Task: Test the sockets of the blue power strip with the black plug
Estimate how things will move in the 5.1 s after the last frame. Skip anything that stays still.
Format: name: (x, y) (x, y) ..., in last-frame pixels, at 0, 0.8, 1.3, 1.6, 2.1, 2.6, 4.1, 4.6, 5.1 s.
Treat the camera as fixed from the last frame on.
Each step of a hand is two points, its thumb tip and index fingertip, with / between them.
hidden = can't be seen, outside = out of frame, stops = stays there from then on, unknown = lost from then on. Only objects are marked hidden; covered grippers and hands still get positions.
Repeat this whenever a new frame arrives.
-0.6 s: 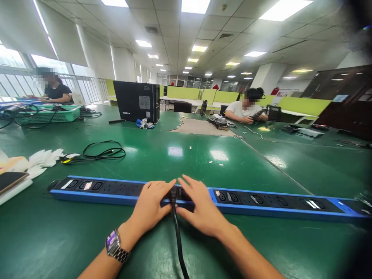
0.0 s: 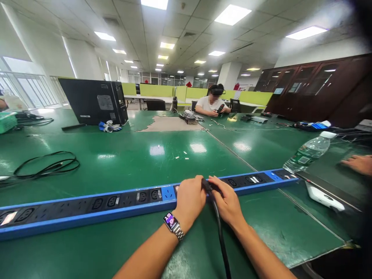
black power plug with cord: (205, 184) (124, 196) (132, 191) (206, 185) (209, 184) (132, 194) (216, 192) (203, 183) (206, 185)
left hand: (204, 187)/(205, 182) (114, 214)/(117, 191) (144, 187)/(144, 177) (211, 187)/(209, 181) (210, 191)/(209, 181) (115, 214)/(118, 193) (208, 192)/(215, 186) (203, 186)/(205, 178) (206, 190)/(207, 185)
right hand: (214, 190)/(207, 181) (117, 197)/(123, 193) (195, 189)/(196, 179) (211, 196)/(212, 181) (207, 196)/(208, 176) (126, 196)/(129, 198) (212, 199)/(210, 181) (207, 199)/(208, 183) (211, 196)/(218, 179)

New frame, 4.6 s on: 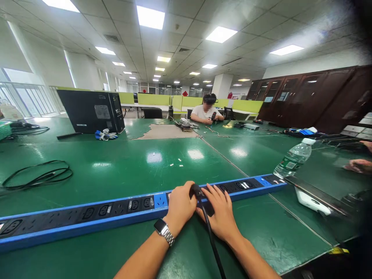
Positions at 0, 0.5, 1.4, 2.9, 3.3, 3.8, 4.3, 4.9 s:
black power plug with cord: (195, 190) (198, 192) (120, 202) (201, 191) (190, 183) (125, 202) (115, 206) (193, 194)
left hand: (194, 193)/(197, 185) (198, 196)/(199, 191) (109, 226)/(107, 200) (200, 195)/(198, 188) (107, 222)/(107, 197) (98, 225)/(99, 202) (106, 221)/(111, 197) (188, 196)/(194, 188)
right hand: (200, 206)/(201, 190) (203, 203)/(209, 185) (111, 202)/(119, 200) (199, 201)/(199, 185) (185, 190)/(188, 180) (122, 203)/(126, 201) (120, 220)/(115, 200) (206, 205)/(209, 188)

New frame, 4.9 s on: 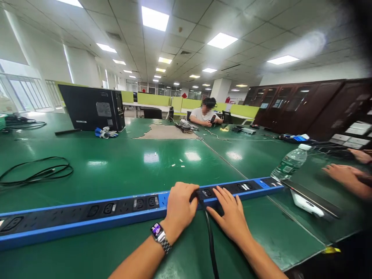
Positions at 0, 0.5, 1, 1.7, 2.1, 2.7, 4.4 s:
black power plug with cord: (198, 195) (202, 192) (200, 193) (116, 204) (123, 205) (122, 206) (219, 175)
left hand: (193, 197)/(198, 189) (197, 195)/(202, 189) (167, 211)/(169, 189) (109, 206)/(120, 192) (118, 209)/(127, 194) (118, 215)/(126, 187) (213, 174)/(216, 167)
right hand: (208, 206)/(211, 189) (210, 206)/(212, 190) (196, 196)/(194, 189) (136, 208)/(129, 196) (176, 195)/(176, 194) (116, 223)/(124, 197) (232, 196)/(238, 183)

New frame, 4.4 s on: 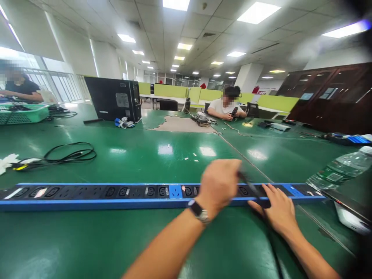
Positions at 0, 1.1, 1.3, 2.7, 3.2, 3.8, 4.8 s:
black power plug with cord: (240, 174) (137, 188) (153, 172) (245, 168) (132, 190) (180, 174) (268, 191)
left hand: (233, 172)/(238, 164) (130, 198)/(140, 178) (132, 201)/(136, 172) (236, 172)/(237, 160) (134, 193)/(144, 185) (132, 204)/(138, 183) (263, 204)/(266, 182)
right hand: (252, 199)/(261, 185) (131, 200)/(134, 181) (149, 177)/(151, 166) (253, 203)/(269, 188) (214, 201)/(222, 181) (176, 179)/(180, 166) (260, 192)/(257, 182)

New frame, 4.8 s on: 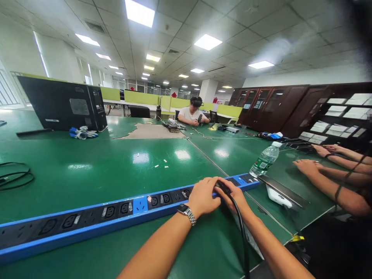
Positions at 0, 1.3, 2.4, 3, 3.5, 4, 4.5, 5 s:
black power plug with cord: (221, 185) (77, 218) (178, 171) (218, 184) (218, 187) (230, 182) (76, 218) (90, 217)
left hand: (218, 198)/(219, 178) (76, 221)/(91, 204) (82, 233)/(87, 204) (137, 211)/(140, 185) (214, 200)/(212, 174) (219, 177)/(226, 170) (85, 217)/(92, 204) (88, 226)/(98, 201)
right hand: (216, 187)/(215, 179) (211, 200)/(220, 179) (172, 180)/(173, 166) (218, 187)/(214, 180) (217, 195)/(225, 179) unknown

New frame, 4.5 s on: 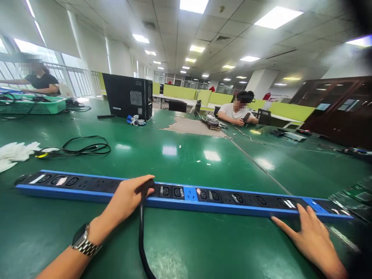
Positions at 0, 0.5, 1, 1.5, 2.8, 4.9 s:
black power plug with cord: (146, 186) (153, 189) (193, 173) (281, 199) (151, 191) (285, 182)
left hand: (153, 187)/(155, 178) (151, 195)/(158, 177) (143, 199)/(147, 176) (145, 195)/(148, 176) (151, 190)/(163, 181) (285, 186)/(284, 172)
right hand: (274, 215)/(297, 202) (241, 203)/(253, 183) (189, 179)/(190, 170) (277, 200)/(271, 190) (244, 208)/(251, 187) (265, 208)/(283, 196)

